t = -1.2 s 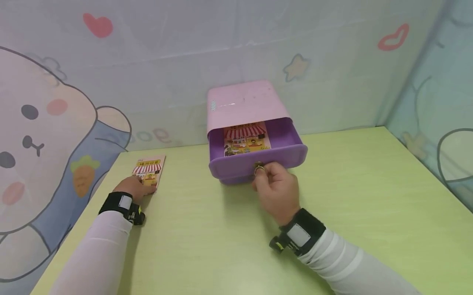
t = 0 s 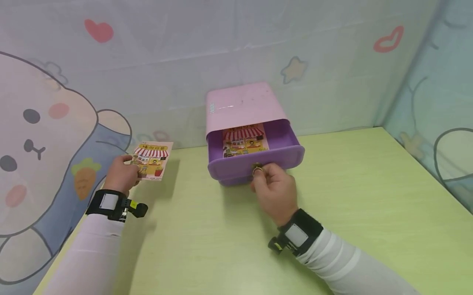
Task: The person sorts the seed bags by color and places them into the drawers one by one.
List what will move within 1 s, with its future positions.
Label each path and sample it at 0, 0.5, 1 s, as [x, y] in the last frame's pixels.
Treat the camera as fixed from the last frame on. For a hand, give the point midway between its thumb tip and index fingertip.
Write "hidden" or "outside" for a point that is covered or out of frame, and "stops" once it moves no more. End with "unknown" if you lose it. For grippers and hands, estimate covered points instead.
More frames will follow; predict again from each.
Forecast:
pink seed bag with striped awning picture: [151, 161] [164, 148] hidden
left hand: [148, 161] [163, 147] unknown

